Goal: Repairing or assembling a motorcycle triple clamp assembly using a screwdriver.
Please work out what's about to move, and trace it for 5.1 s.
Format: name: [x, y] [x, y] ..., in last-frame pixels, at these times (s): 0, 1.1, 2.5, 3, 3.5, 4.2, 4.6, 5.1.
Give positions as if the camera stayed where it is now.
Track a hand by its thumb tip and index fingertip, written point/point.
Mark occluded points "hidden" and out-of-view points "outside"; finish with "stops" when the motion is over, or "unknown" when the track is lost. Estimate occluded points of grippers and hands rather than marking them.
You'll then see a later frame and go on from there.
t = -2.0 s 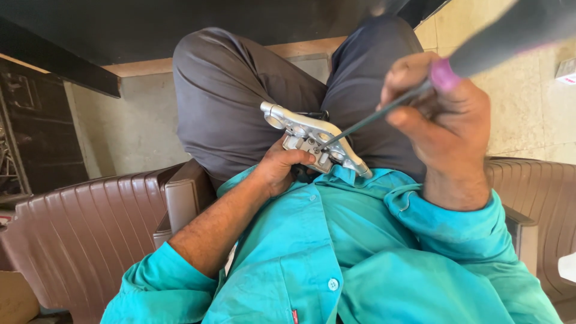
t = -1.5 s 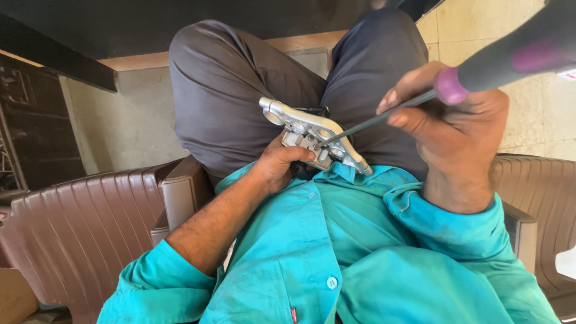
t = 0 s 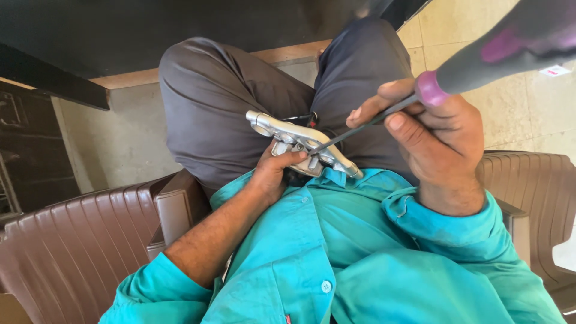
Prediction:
long screwdriver with purple and grey handle: [419, 96] [424, 111] hidden outside [470, 124] [376, 145] [401, 157] [401, 152]
right hand: [398, 123]/[407, 82] [395, 131]/[403, 100] unknown

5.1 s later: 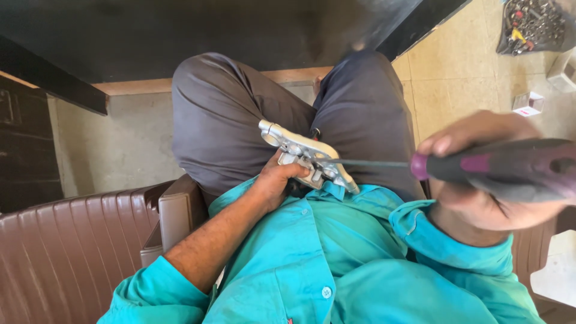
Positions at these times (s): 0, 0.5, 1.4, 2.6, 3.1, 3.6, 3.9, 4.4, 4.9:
long screwdriver with purple and grey handle: [410, 165] [403, 141] [378, 127] [393, 134] [384, 146] [394, 130] [405, 128] [411, 141] [400, 131]
right hand: [453, 197]/[464, 142] outside/[566, 111] [536, 95]/[461, 117] outside/[518, 91] [568, 124]/[508, 89] outside/[529, 71] outside/[538, 80] outside/[555, 81] outside/[544, 83]

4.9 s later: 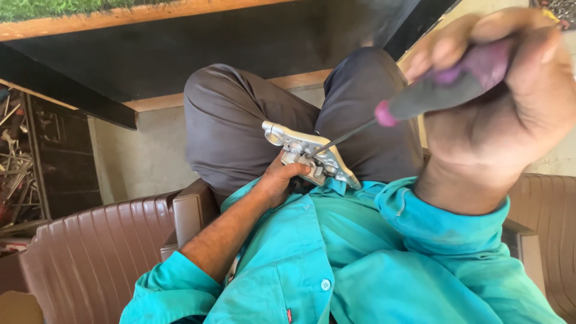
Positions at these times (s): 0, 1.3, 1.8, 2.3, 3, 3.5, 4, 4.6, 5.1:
long screwdriver with purple and grey handle: [378, 119] [396, 127] [401, 123] [401, 129] [398, 124] [402, 124] [417, 127] [404, 114] [410, 120]
left hand: [306, 169]/[308, 147] [307, 168]/[307, 147] [308, 168]/[308, 146] [311, 168]/[309, 145] [302, 154]/[307, 143] [302, 155]/[308, 142] [302, 154]/[309, 143] stops
right hand: [560, 83]/[510, 59] outside/[532, 65] [556, 99]/[547, 47] [569, 122]/[543, 78] outside/[545, 74] [575, 120]/[547, 55] outside/[554, 45] [377, 129]/[404, 89] [374, 132]/[387, 120]

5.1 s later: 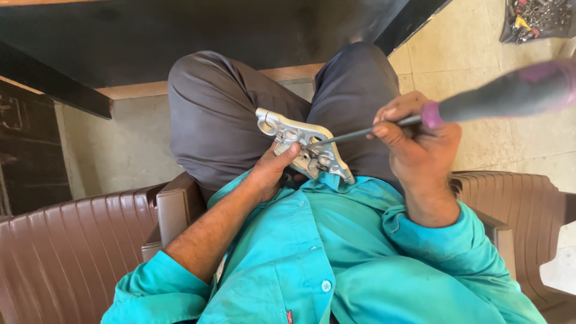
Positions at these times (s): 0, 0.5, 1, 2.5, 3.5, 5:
silver motorcycle triple clamp: [305, 146] [306, 145] [305, 142] [304, 144] [307, 138] [322, 127]
long screwdriver with purple and grey handle: [422, 118] [417, 113] [421, 119] [488, 102] outside outside
left hand: [296, 144]/[301, 138] [296, 144]/[302, 137] [293, 141]/[300, 133] [298, 153]/[303, 139] [292, 135]/[304, 132] [265, 147]/[268, 110]
right hand: [379, 129]/[393, 116] [382, 128]/[391, 111] [390, 127]/[407, 108] [518, 99]/[515, 89] outside [341, 149]/[329, 131]

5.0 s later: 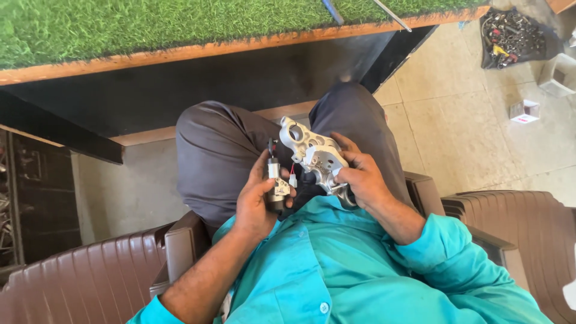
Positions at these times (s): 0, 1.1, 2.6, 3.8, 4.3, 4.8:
silver motorcycle triple clamp: [319, 159] [319, 156] [294, 154] [294, 153] hidden hidden
left hand: [270, 181]/[269, 149] [266, 183]/[271, 148] [284, 181]/[273, 158] unknown
right hand: [338, 177]/[325, 162] [343, 176]/[329, 160] [313, 185]/[310, 165] [308, 185]/[301, 169] outside outside

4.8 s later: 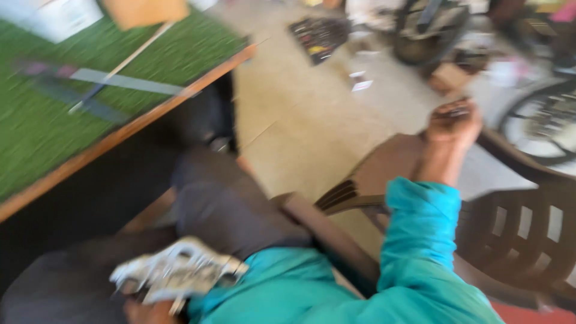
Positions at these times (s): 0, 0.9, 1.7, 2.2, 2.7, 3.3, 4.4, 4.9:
silver motorcycle triple clamp: hidden [179, 262] [203, 271] [205, 272] [202, 276] [199, 269] [203, 271] [196, 271]
ignition lock cylinder with wires: hidden [148, 282] [158, 288] [163, 292] [160, 295] [156, 287] [161, 289] [166, 293]
small metal screw: hidden hidden hidden hidden hidden [189, 190] hidden [212, 290]
right hand: [470, 100]/[466, 99] [211, 278]/[191, 262] unknown

